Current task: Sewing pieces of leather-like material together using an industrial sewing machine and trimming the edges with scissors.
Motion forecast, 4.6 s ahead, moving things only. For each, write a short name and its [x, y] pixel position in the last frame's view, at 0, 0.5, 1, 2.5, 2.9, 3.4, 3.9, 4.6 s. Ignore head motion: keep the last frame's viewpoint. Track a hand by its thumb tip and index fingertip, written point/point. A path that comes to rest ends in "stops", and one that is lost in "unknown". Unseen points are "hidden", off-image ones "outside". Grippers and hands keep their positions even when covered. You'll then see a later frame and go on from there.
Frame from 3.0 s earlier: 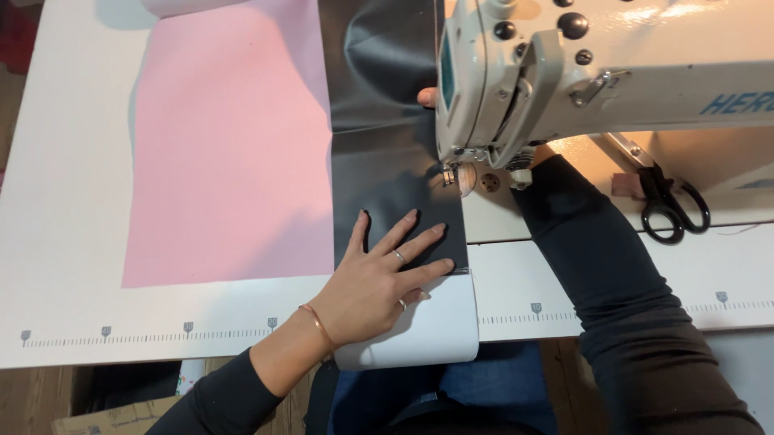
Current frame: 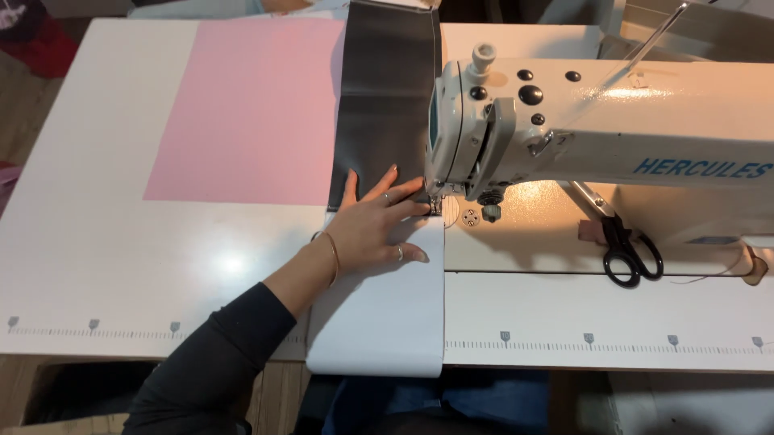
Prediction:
left hand: [427, 261]/[425, 214] [425, 282]/[426, 229] [425, 283]/[423, 232] [406, 211]/[409, 200] [434, 221]/[439, 196] [457, 247]/[464, 225] [433, 275]/[464, 272] [421, 225]/[440, 203]

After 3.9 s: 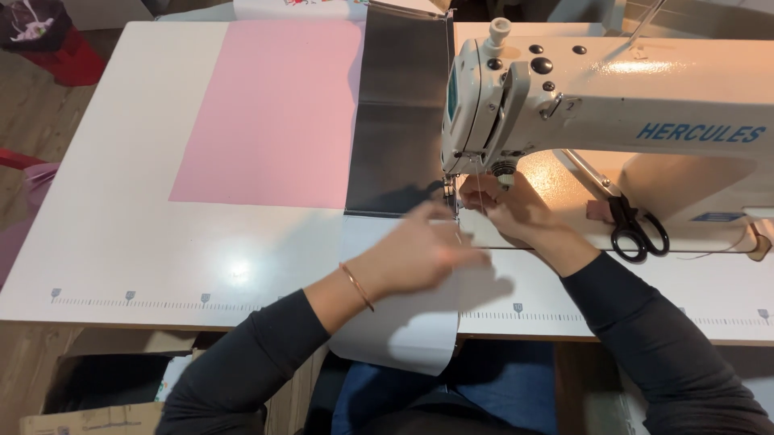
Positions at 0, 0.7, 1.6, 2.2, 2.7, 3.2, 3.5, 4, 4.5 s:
black-handled scissors: [620, 209] [620, 209] [626, 222] [629, 229] [667, 302] [565, 243] [546, 244] [526, 245] [521, 239]
small pink scrap: [597, 210] [597, 210] [597, 210] [597, 210] [649, 307] hidden hidden hidden hidden
left hand: [450, 253]/[478, 250] [438, 208]/[456, 187] [467, 300]/[442, 242] [408, 204]/[405, 203] [417, 218]/[436, 205] [432, 216]/[445, 207] [437, 217]/[444, 208] [437, 217]/[436, 209] [434, 215]/[437, 208]
right hand: [472, 195]/[470, 195] [498, 361]/[496, 366] [584, 183]/[576, 171] [645, 265]/[649, 239] [693, 361]/[677, 290] [597, 289]/[561, 236] [592, 294]/[547, 243] [571, 293]/[527, 249] [559, 288]/[520, 241]

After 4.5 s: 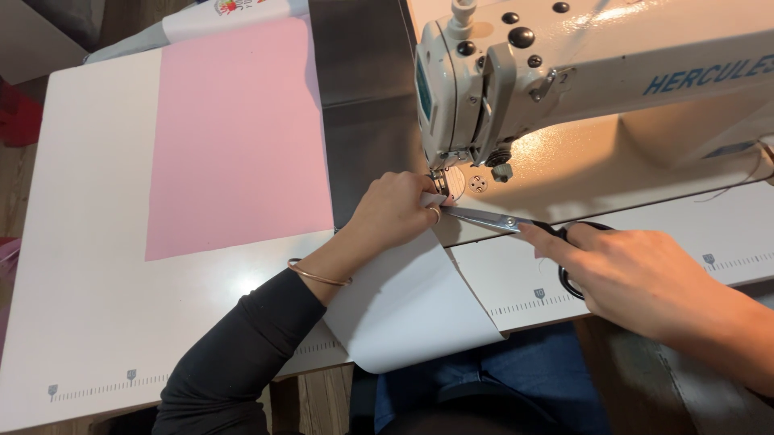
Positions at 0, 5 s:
pink, black and white leather-like piece: [324, 143] [330, 121]
black-handled scissors: [532, 230] [635, 182]
left hand: [427, 213]/[429, 202] [446, 254]/[449, 202]

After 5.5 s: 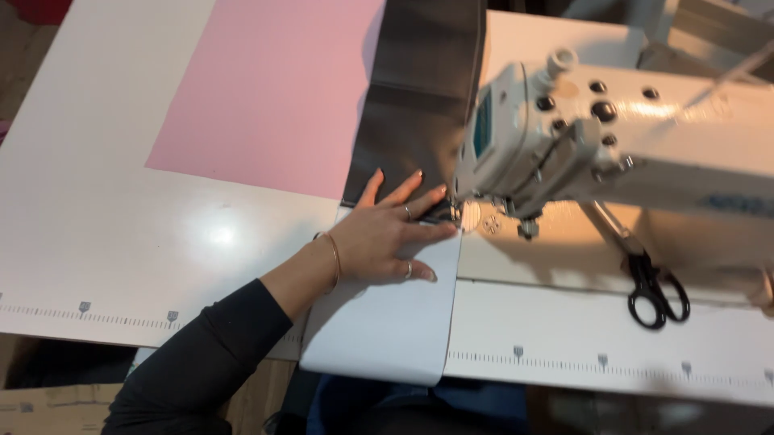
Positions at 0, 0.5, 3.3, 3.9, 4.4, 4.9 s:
pink, black and white leather-like piece: [359, 111] [356, 121] [344, 118] [347, 111] [345, 130] [347, 145]
black-handled scissors: [641, 267] [641, 267] [641, 267] [641, 267] [641, 267] [651, 291]
left hand: [431, 282]/[453, 228] [436, 281]/[448, 225] [429, 289]/[444, 231] [431, 280]/[446, 226] [312, 169]/[286, 118] [425, 296]/[438, 239]

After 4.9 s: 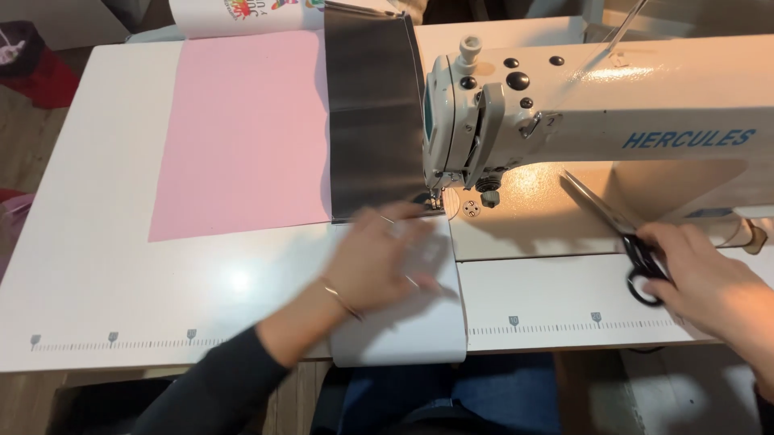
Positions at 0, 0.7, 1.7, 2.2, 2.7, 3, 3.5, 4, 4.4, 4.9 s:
pink, black and white leather-like piece: [330, 143] [343, 116] [334, 120] [333, 134] [275, 247] [284, 289] [320, 326] [324, 304] [314, 303] [309, 296]
black-handled scissors: [633, 244] [570, 224] [533, 209] [594, 202] [588, 198] stops
left hand: [418, 270]/[422, 216] [411, 213]/[437, 206] [411, 220]/[432, 218] [327, 167]/[304, 125] [299, 299]/[282, 277] [364, 307]/[344, 234] [324, 210]/[337, 210] [344, 247]/[350, 233] [332, 237]/[358, 215] [307, 152]/[300, 150]
right hand: [652, 289]/[647, 237] [613, 254]/[574, 212] [565, 220]/[524, 190] [616, 230]/[596, 197] [585, 327]/[570, 266] [562, 379]/[521, 333] [544, 416]/[507, 369] [633, 355]/[606, 363] [483, 247]/[491, 230] [448, 390]/[451, 380]

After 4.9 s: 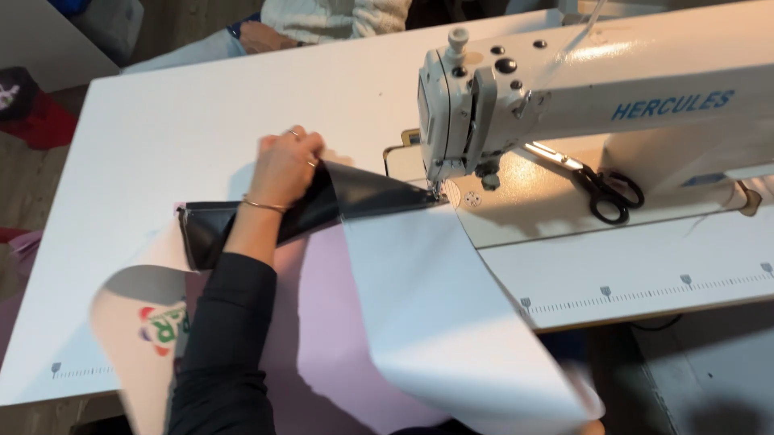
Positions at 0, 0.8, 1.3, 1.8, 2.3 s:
pink, black and white leather-like piece: [333, 296] [318, 332] [322, 313] [322, 326] [319, 322]
left hand: [320, 156]/[313, 155] [394, 372]/[345, 297] outside/[385, 399] outside/[383, 421] outside/[383, 427]
right hand: [478, 381]/[479, 371] [470, 406]/[456, 385] [497, 398]/[454, 387] [463, 418]/[447, 407] [457, 433]/[447, 426]

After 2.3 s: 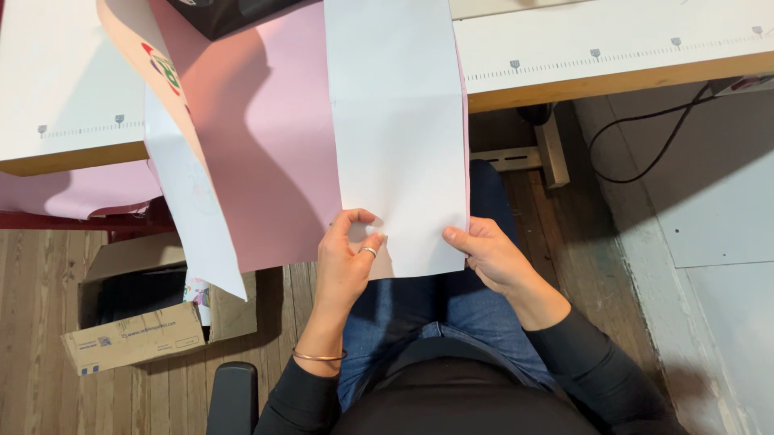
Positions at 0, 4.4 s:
pink, black and white leather-like piece: [305, 121] [103, 121]
left hand: [385, 239]/[375, 222] [191, 112]/[152, 61]
right hand: [446, 230]/[436, 230] [498, 53]/[473, 55]

